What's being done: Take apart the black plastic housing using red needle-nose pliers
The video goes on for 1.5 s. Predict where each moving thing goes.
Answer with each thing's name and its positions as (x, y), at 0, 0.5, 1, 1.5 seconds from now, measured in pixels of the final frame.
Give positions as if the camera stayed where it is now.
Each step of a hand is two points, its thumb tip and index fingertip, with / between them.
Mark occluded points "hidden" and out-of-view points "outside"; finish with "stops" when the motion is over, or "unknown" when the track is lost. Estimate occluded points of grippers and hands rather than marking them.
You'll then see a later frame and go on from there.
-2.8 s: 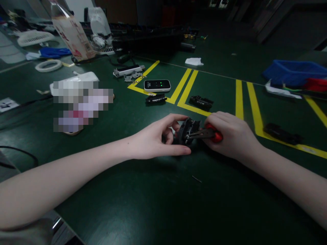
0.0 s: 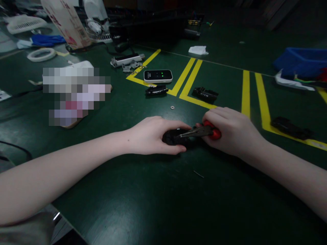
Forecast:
black plastic housing: (175, 137) (175, 140) (177, 137) (189, 133)
red needle-nose pliers: (211, 131) (212, 131) (228, 119) (247, 117)
left hand: (186, 150)/(192, 131) (185, 151)/(196, 131) (184, 145)/(192, 129) (215, 148)/(217, 133)
right hand: (200, 127)/(206, 129) (200, 127)/(207, 126) (210, 124)/(217, 119) (213, 125)/(203, 121)

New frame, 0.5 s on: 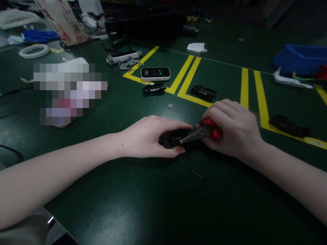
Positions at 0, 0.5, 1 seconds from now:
black plastic housing: (173, 140) (175, 136) (187, 132)
red needle-nose pliers: (211, 130) (227, 117) (248, 115)
left hand: (183, 151)/(194, 130) (183, 144)/(190, 128) (214, 147)/(216, 131)
right hand: (198, 126)/(206, 124) (209, 122)/(216, 117) (212, 123)/(201, 119)

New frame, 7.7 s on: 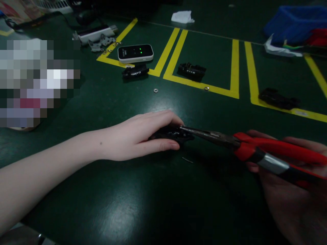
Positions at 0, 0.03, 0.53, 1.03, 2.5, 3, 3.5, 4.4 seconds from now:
black plastic housing: (171, 134) (171, 134) (170, 138) (169, 138) (174, 134) (174, 136) (176, 135) (177, 138)
left hand: (179, 147)/(183, 134) (178, 147)/(183, 135) (177, 151)/(184, 137) (178, 153)/(184, 138) (183, 147)/(190, 134) (186, 152)/(189, 135) (186, 148)/(192, 137) (182, 146)/(191, 138)
right hand: (305, 162)/(281, 137) (305, 162)/(281, 137) (304, 157)/(275, 133) (320, 156)/(281, 138) unknown

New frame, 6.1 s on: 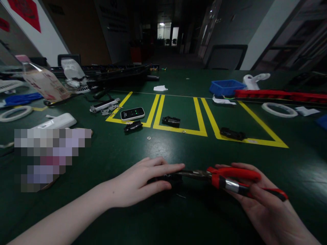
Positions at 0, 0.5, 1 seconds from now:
right hand: (242, 173)/(232, 163) (242, 174)/(234, 165) (235, 179)/(229, 165)

